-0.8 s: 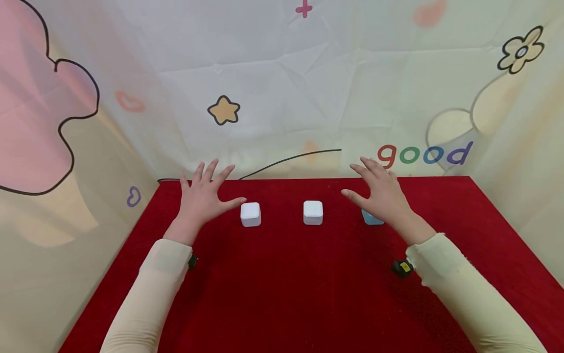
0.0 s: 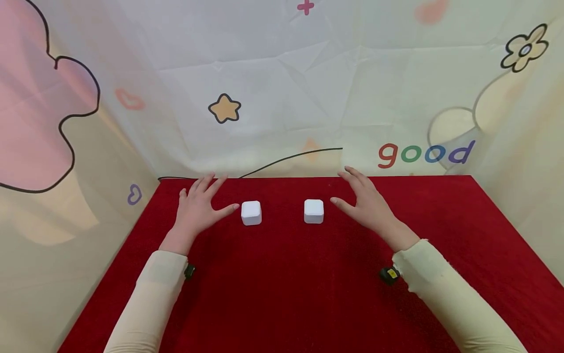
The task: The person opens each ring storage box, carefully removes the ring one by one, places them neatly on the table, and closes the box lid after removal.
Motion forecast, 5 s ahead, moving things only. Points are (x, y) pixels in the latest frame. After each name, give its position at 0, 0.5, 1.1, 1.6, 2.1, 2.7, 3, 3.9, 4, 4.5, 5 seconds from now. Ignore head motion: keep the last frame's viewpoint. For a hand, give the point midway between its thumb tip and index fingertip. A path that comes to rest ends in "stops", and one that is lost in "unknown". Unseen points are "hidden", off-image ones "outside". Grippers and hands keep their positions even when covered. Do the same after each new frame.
left hand: (236, 190) (236, 195) (238, 203) (242, 207) (244, 208) (248, 210) (249, 210) (252, 211) stops
right hand: (336, 186) (322, 197) (308, 204) (295, 206) (285, 204) (274, 205) (270, 206) (265, 207) (264, 207) (261, 206) (259, 207)

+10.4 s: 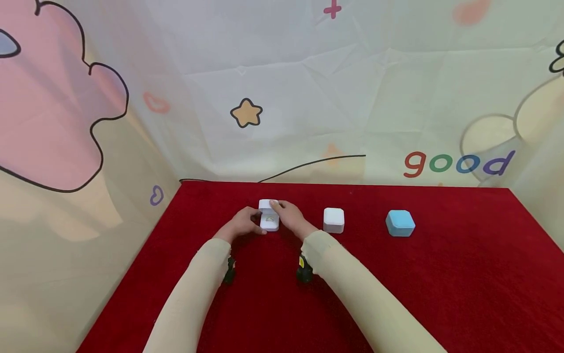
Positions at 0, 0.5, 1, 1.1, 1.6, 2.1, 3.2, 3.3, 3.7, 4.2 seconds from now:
right hand: (277, 201) (277, 199) (277, 200) (277, 200) (278, 199) (284, 197) (287, 204) (285, 205) (281, 211) (276, 217)

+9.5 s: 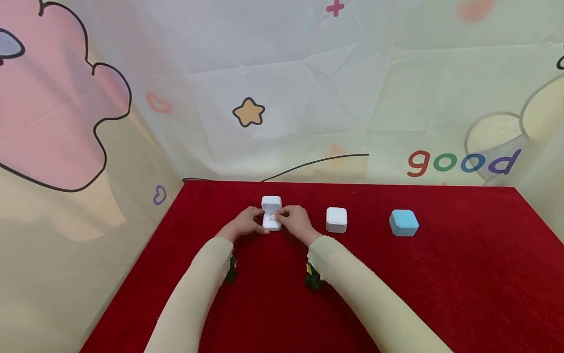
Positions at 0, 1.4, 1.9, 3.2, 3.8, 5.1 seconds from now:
small metal ring: (273, 216) (274, 214) (275, 215) (268, 230) (265, 236) (263, 247)
right hand: (280, 214) (280, 212) (281, 212) (276, 226) (272, 231) (272, 242)

